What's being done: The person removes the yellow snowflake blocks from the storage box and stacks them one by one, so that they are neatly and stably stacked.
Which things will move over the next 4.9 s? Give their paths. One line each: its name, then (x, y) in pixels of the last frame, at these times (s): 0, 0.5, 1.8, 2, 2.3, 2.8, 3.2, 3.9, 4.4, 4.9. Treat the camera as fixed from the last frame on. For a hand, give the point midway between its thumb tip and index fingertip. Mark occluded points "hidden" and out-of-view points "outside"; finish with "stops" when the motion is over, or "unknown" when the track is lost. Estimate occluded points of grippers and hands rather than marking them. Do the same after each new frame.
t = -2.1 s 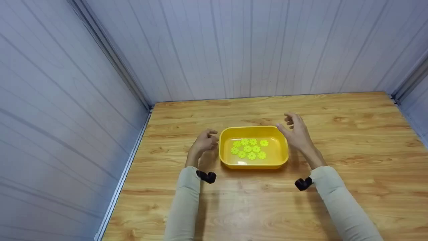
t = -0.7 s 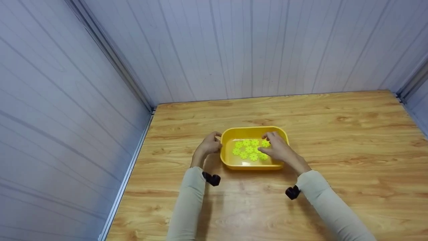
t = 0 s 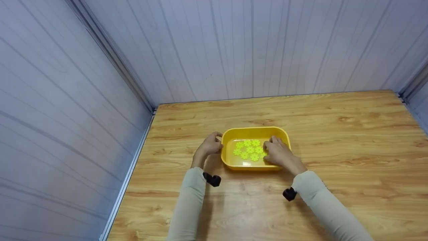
yellow snowflake block: (263, 155) (264, 155) (261, 143) (261, 141) (266, 137) (280, 132) (292, 132) (304, 140) (307, 143) (308, 145)

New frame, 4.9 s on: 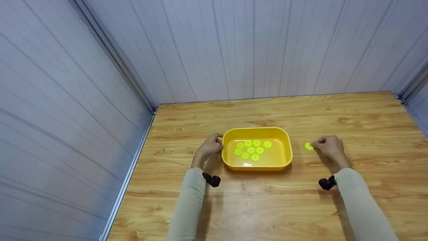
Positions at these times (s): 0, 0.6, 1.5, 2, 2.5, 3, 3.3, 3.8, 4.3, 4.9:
right hand: (311, 143) (305, 135) (279, 127) (266, 131) (257, 140) (253, 149) (253, 152) (253, 157) (253, 156) (252, 153)

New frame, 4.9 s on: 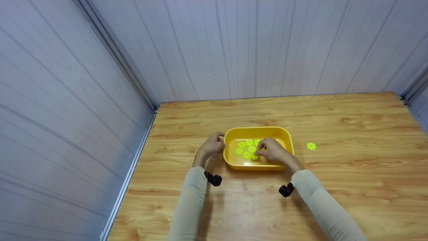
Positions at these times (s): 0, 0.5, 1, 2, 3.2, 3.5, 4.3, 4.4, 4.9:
yellow snowflake block: (254, 156) (254, 150) (261, 142) (288, 124) (311, 136) (311, 139) (311, 145) stops
right hand: (254, 152) (255, 147) (262, 139) (290, 122) (313, 133) (313, 137) (313, 143) stops

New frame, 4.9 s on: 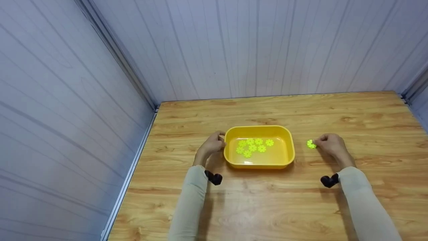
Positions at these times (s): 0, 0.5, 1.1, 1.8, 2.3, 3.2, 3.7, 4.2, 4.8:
right hand: (312, 141) (313, 142) (314, 142) (311, 133) (302, 127) (282, 127) (275, 130) (267, 134) (260, 141)

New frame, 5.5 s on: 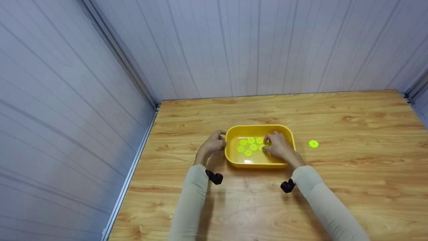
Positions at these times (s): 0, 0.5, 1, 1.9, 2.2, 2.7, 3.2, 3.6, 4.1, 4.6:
yellow snowflake block: (262, 148) (262, 148) (261, 148) (260, 142) (261, 139) (267, 135) (276, 133) (283, 132) (293, 131) (304, 136)
right hand: (262, 145) (262, 146) (261, 145) (261, 138) (263, 136) (269, 132) (278, 129) (285, 128) (295, 128) (306, 132)

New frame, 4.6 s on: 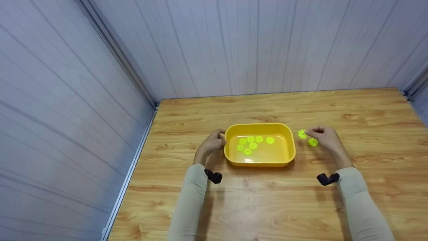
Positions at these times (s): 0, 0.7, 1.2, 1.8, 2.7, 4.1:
yellow snowflake block: (303, 134) (312, 139) (313, 140) stops
right hand: (305, 130) (314, 136) (315, 137) (315, 139) (315, 140) (317, 133)

